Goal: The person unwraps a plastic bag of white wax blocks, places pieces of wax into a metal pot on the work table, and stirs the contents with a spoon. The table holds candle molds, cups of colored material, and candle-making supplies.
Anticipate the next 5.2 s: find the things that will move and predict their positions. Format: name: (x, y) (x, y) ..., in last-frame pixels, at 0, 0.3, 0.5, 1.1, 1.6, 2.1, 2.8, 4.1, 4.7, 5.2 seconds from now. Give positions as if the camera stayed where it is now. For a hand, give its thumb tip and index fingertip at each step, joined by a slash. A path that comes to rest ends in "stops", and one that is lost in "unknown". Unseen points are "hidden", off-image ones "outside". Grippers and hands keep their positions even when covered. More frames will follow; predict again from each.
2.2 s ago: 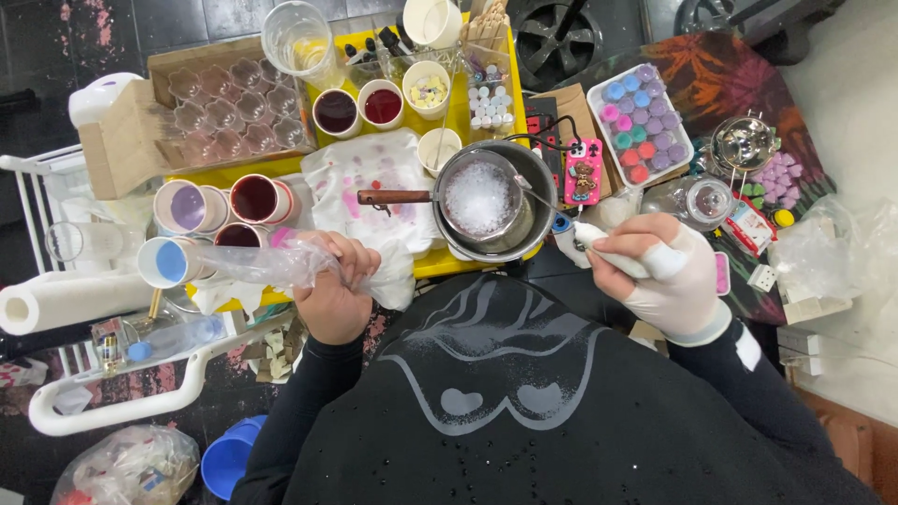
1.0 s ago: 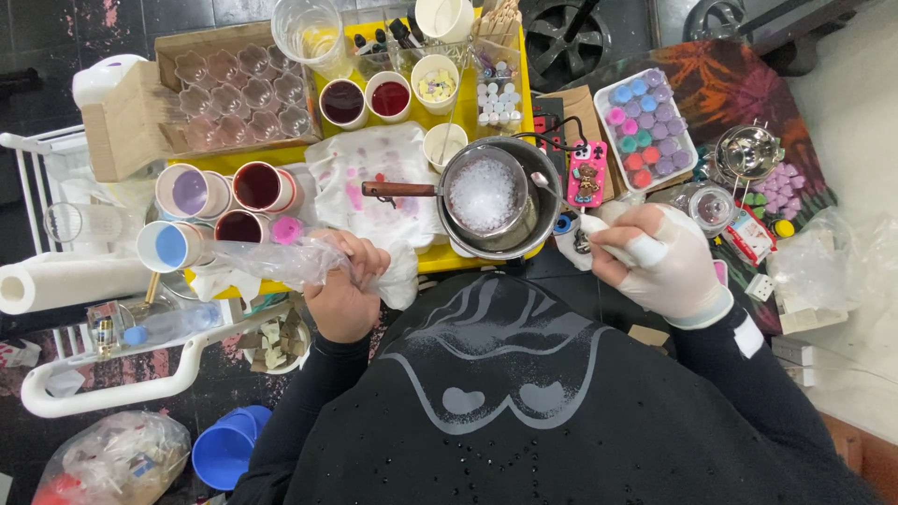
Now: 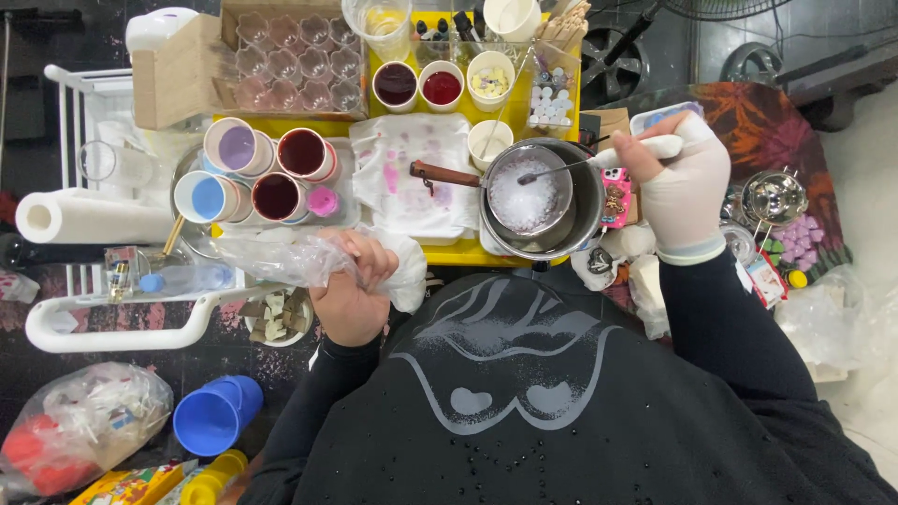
white-handled metal spoon: (603, 160) (620, 112) (582, 62) (496, 86) (494, 76) (476, 79) stops
small plastic bag of white granules: (351, 262) (333, 272) (322, 283) (290, 313) (274, 293) (280, 262) (339, 226) (305, 179) (472, 267) (653, 248)
left hand: (345, 248)/(350, 251) (329, 257)/(336, 260) (320, 263)/(326, 266) (314, 287)/(319, 287) (313, 273)/(314, 261) (337, 246)/(354, 219) (339, 221)/(366, 162) (358, 234)/(384, 239) (477, 307)/(507, 252) (582, 265)/(594, 234)
right hand: (616, 140)/(639, 150) (649, 88)/(660, 98) (601, 40)/(614, 32) (480, 84)/(497, 70) (487, 83)/(507, 37) (490, 111)/(492, 104) (404, 235)/(396, 219) (356, 215)/(284, 220) (536, 182)/(532, 175) (612, 280)/(606, 245)

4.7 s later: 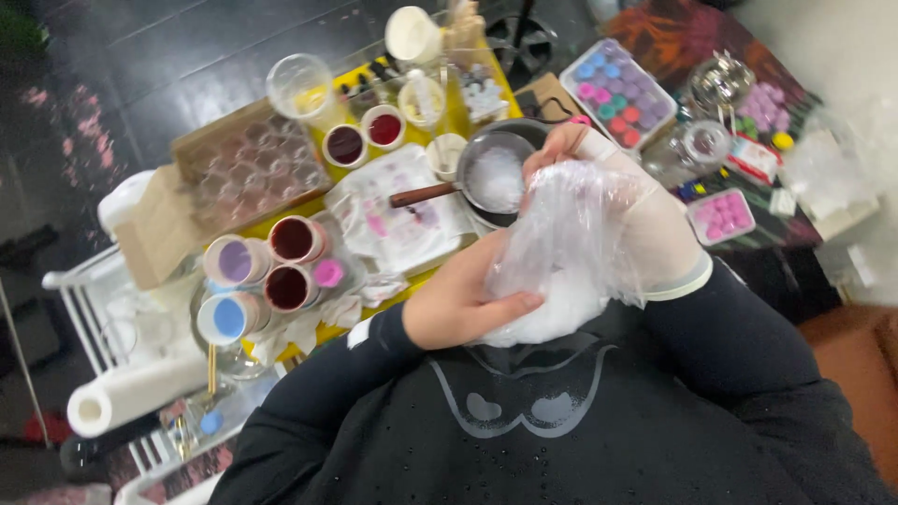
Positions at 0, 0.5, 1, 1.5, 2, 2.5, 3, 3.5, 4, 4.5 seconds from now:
small plastic bag of white granules: (561, 260) (568, 254) (665, 211) (644, 171) (634, 147) (591, 126) stops
plastic bag of white wax blocks: (654, 246) (654, 246) (654, 246) (654, 246) (654, 246) (654, 246) (628, 205) (637, 214) (638, 221) (686, 231)
left hand: (535, 308)/(540, 249) (602, 238)/(600, 206) (659, 234)/(639, 201) (601, 236)/(601, 231) (595, 228)/(598, 226) (583, 228)/(584, 226) (575, 231)/(574, 232) (606, 241)/(604, 241) (597, 226)/(594, 228) (650, 203)/(622, 163)
right hand: (554, 177)/(545, 173) (638, 241)/(619, 211) (701, 199)/(702, 176) (679, 154)/(680, 146) (652, 151)/(671, 133) (619, 212)/(644, 186) (622, 221)/(646, 198) (621, 214)/(661, 217) (615, 219)/(646, 223) (604, 210)/(626, 193)

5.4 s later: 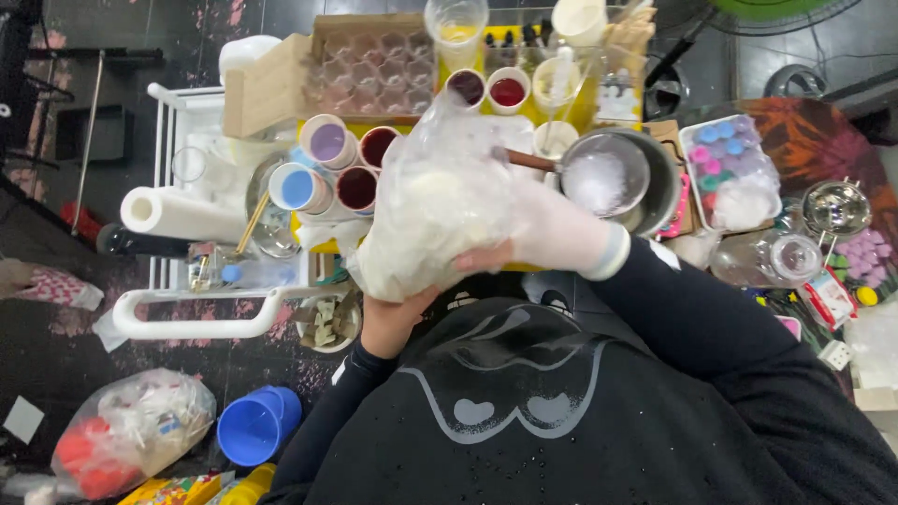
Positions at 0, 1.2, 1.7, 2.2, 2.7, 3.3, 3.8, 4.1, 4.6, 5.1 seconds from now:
plastic bag of white wax blocks: (438, 210) (374, 236) (394, 223) (416, 213) (413, 205) (420, 207) (419, 205) (412, 193) (344, 212) (344, 219)
small metal pot with wooden handle: (603, 175) (563, 193) (578, 176) (585, 177) (587, 179) (576, 172) (574, 173) (559, 185) stops
left hand: (429, 291)/(408, 249) (427, 296)/(414, 264) (435, 287)/(425, 260) (442, 282)/(433, 256) (438, 274)/(429, 249) (441, 271)/(432, 246) (441, 267)/(432, 246) (450, 261)/(429, 238) (464, 254)/(452, 228) (450, 258)/(458, 247)
right hand: (469, 274)/(448, 180) (484, 184)/(459, 169) (536, 94)/(531, 76) (570, 81)/(570, 57) (573, 84)/(576, 56) (591, 73)/(597, 48) (599, 76)/(629, 33) (554, 134)/(569, 95) (438, 252)/(423, 165) (438, 242)/(399, 176)

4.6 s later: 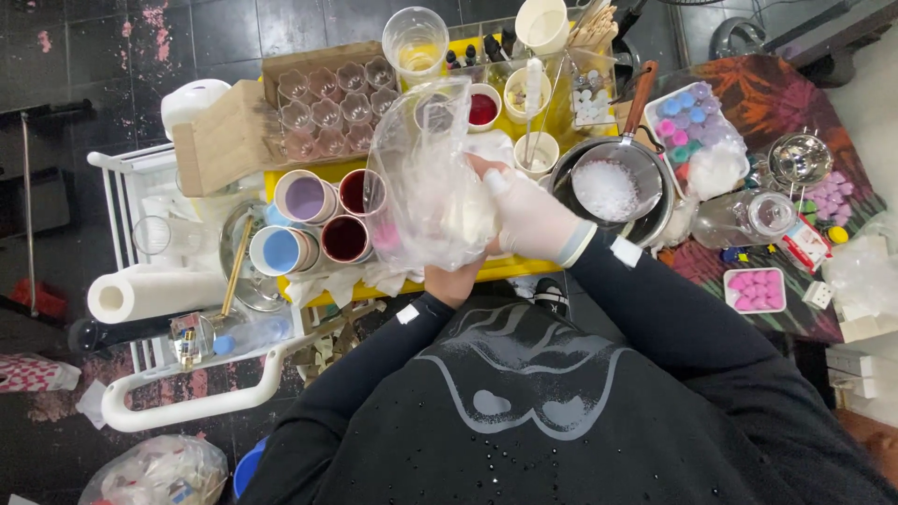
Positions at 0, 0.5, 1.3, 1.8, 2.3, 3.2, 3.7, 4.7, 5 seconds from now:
plastic bag of white wax blocks: (442, 194) (449, 197) (468, 195) (481, 214) (495, 203) (476, 191) (475, 192) (501, 193) (497, 191)
left hand: (485, 250)/(475, 223) (469, 254)/(478, 243) (438, 228)/(438, 213) (492, 234)/(472, 201) (535, 254)/(536, 181) (500, 241)/(527, 186) (512, 238)/(526, 179) (541, 223)/(556, 180) (527, 209)/(520, 201)
right hand: (472, 246)/(467, 154) (469, 236)/(435, 163) (517, 244)/(462, 160) (561, 200)/(559, 201) (570, 84)/(564, 81) (565, 71)/(534, 32) (578, 71)/(557, 29) (697, 75)/(701, 79) (721, 72)/(726, 81)

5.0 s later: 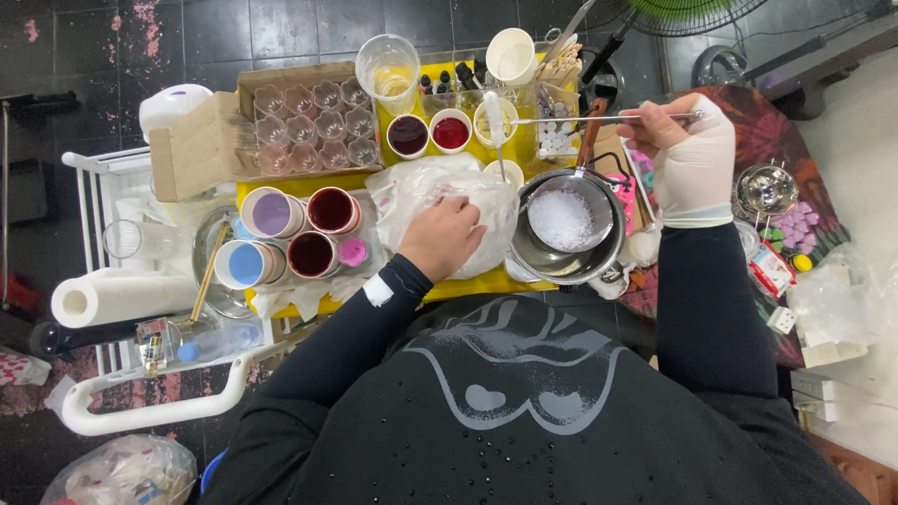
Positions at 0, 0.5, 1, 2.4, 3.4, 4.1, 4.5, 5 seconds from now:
plastic bag of white wax blocks: (449, 210) (448, 208) (454, 208) (452, 245) (464, 213) (470, 214) (470, 210) (469, 217)
long thin metal spoon: (603, 118) (620, 122) (675, 139) (505, 249) (456, 245) hidden hidden hidden
left hand: (478, 229)/(471, 221) (477, 252)/(486, 197) (483, 249)/(480, 212) (451, 327)/(451, 328) (455, 273)/(455, 198) (457, 259)/(457, 199) (453, 264)/(455, 205) (454, 267)/(454, 201)
right hand: (650, 109)/(656, 117) (685, 112)/(681, 119) (748, 129)/(740, 135) (511, 251)/(523, 245) (449, 247)/(453, 240) (455, 214)/(452, 250) (450, 210)/(446, 241) (481, 207)/(476, 240)

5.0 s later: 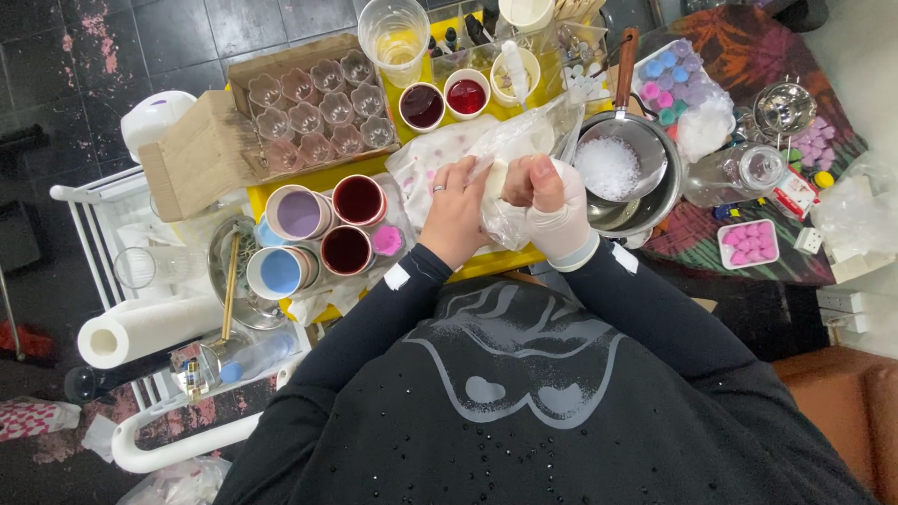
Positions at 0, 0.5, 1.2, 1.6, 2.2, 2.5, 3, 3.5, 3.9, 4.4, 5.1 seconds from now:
plastic bag of white wax blocks: (505, 180) (510, 178) (512, 180) (515, 180) (517, 182) (519, 192) (509, 200) (500, 205) (510, 203) (508, 213) (503, 211)
long thin metal spoon: hidden hidden (505, 221) (508, 233) (513, 229) (548, 207) (546, 206) (545, 195) (529, 187) hidden hidden
left hand: (495, 236)/(489, 164) (499, 238)/(488, 166) (484, 238)/(490, 162) (479, 229)/(492, 162) (483, 231)/(490, 161) (486, 245)/(487, 165) (483, 234)/(477, 219) (461, 254)/(455, 259) (512, 250)/(466, 152) (502, 240)/(488, 163) (500, 242)/(481, 165)
right hand: (540, 160)/(533, 199) (542, 170)/(538, 210) (529, 247)/(525, 266) (513, 294)/(525, 292) (537, 275)/(540, 281) (645, 189)/(611, 229) (640, 189)/(597, 211) (659, 193)/(608, 211) (615, 193)/(577, 199) (543, 164)/(533, 201) (502, 134)/(511, 175)

